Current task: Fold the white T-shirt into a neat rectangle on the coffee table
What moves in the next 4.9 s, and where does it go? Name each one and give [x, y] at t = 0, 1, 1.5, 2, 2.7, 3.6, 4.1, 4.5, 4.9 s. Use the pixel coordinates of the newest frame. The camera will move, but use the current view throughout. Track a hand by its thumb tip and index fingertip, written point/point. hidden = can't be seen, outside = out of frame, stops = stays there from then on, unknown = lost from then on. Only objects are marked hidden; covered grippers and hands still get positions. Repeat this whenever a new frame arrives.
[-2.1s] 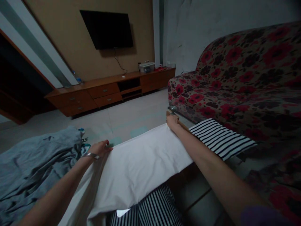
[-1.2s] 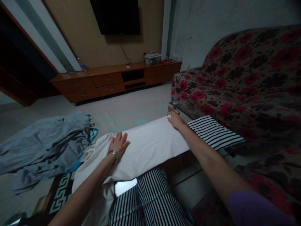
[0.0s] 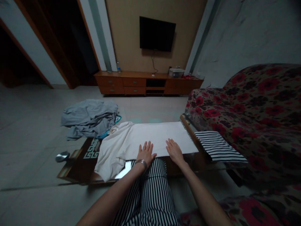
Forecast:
white T-shirt: [146, 138] [142, 148] [140, 152] [138, 150] [142, 155] [134, 157] [132, 159] [133, 159] [130, 160]
left hand: [156, 153]/[154, 144] [85, 167]/[86, 165] [87, 169]/[75, 165] [85, 167]/[83, 161] [90, 165]/[85, 162] [85, 169]/[84, 162] [88, 167]/[87, 170] [89, 170]/[89, 173] [87, 176]/[89, 174]
right hand: [166, 148]/[165, 142] [148, 163]/[146, 164] [171, 146]/[170, 143] [190, 144]/[195, 145] unknown

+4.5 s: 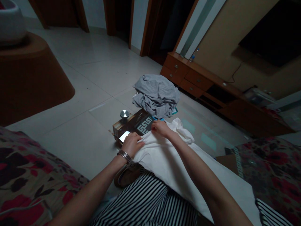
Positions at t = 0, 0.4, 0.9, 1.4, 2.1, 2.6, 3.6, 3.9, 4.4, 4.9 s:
white T-shirt: [181, 164] [181, 165] [183, 166] [191, 165] [192, 167] [191, 167] [181, 164] [181, 164] [181, 163] [182, 157]
left hand: [144, 143]/[142, 144] [142, 147]/[144, 147] [141, 144]/[140, 145] [137, 159]/[133, 160] [131, 154]/[130, 158] [134, 140]/[131, 137] [141, 135]/[140, 131] [141, 135]/[140, 131] [142, 134]/[141, 129] [149, 122]/[145, 126]
right hand: [154, 130]/[153, 131] [150, 131]/[146, 132] [144, 131]/[142, 131] [139, 136]/[139, 136] [137, 136]/[136, 135] [137, 132]/[137, 132] [178, 122]/[175, 119] [178, 120]/[177, 120] [181, 120]/[181, 120] [187, 117]/[186, 116]

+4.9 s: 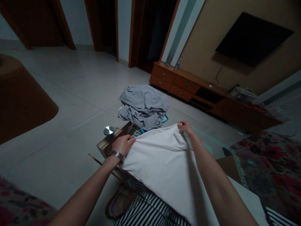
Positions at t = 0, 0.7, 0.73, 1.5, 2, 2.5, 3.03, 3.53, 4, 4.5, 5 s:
white T-shirt: [178, 175] [189, 175] [190, 175] [183, 173] [199, 182] [215, 205] [210, 198] [218, 204] [214, 201] [214, 201] [207, 199]
left hand: [135, 139]/[132, 143] [160, 138]/[160, 131] [160, 139]/[160, 131] [164, 143]/[167, 137] [164, 146]/[167, 138] [167, 153]/[170, 145] [180, 159]/[182, 152] [179, 157]/[178, 158] [181, 159]/[180, 156] [181, 158]/[178, 157] [179, 152]/[181, 144]
right hand: [178, 125]/[177, 125] [165, 135]/[165, 130] [166, 134]/[166, 129] [173, 120]/[172, 120] [207, 151]/[204, 146] [206, 158]/[203, 160] [180, 144]/[182, 138] [183, 156]/[179, 155] [181, 147]/[180, 146] [178, 150]/[177, 147] [192, 145]/[191, 143]

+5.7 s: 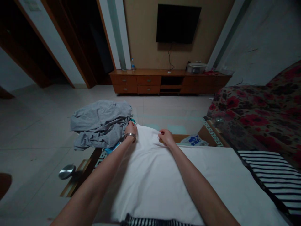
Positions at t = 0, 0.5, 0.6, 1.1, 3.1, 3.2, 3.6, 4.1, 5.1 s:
white T-shirt: [169, 182] [170, 179] [170, 180] [169, 179] [176, 207] [176, 207] [176, 207] [176, 207] outside
left hand: [135, 126]/[134, 125] [135, 129]/[132, 129] [135, 134]/[133, 129] [134, 131]/[134, 128] [125, 180]/[126, 164] [164, 184]/[163, 166] [158, 202]/[150, 180] [77, 210]/[79, 196] [92, 192]/[89, 189]
right hand: [160, 135]/[159, 134] [162, 140]/[162, 141] [158, 144]/[160, 142] [157, 140]/[158, 137] unknown

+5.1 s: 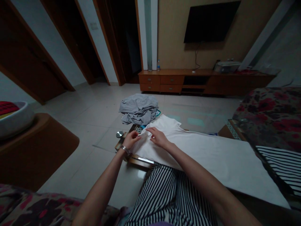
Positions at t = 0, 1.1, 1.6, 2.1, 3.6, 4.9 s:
white T-shirt: [193, 154] [172, 146] [174, 148] [177, 148] [196, 147] [196, 147]
left hand: [142, 137]/[139, 137] [138, 133]/[142, 137] [137, 150]/[140, 148] unknown
right hand: [152, 138]/[146, 130] [141, 132]/[139, 133] [141, 133]/[139, 134] [139, 135]/[138, 135] [172, 139]/[171, 134] [227, 141]/[224, 138]

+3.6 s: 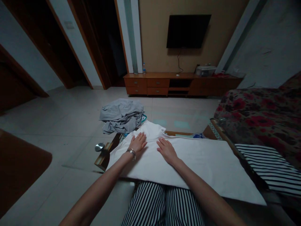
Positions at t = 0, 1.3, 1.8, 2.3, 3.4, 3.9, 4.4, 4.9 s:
white T-shirt: [181, 162] [181, 162] [162, 156] hidden [172, 158] [174, 159] [176, 158] [176, 157]
left hand: [144, 143]/[145, 137] [139, 147]/[140, 139] [139, 148]/[141, 140] [139, 148]/[140, 141] [137, 148]/[137, 144] [161, 149]/[162, 143] [156, 134]/[155, 136] [158, 135]/[155, 135]
right hand: [158, 149]/[157, 142] [211, 144]/[208, 141] [148, 123]/[150, 121] unknown

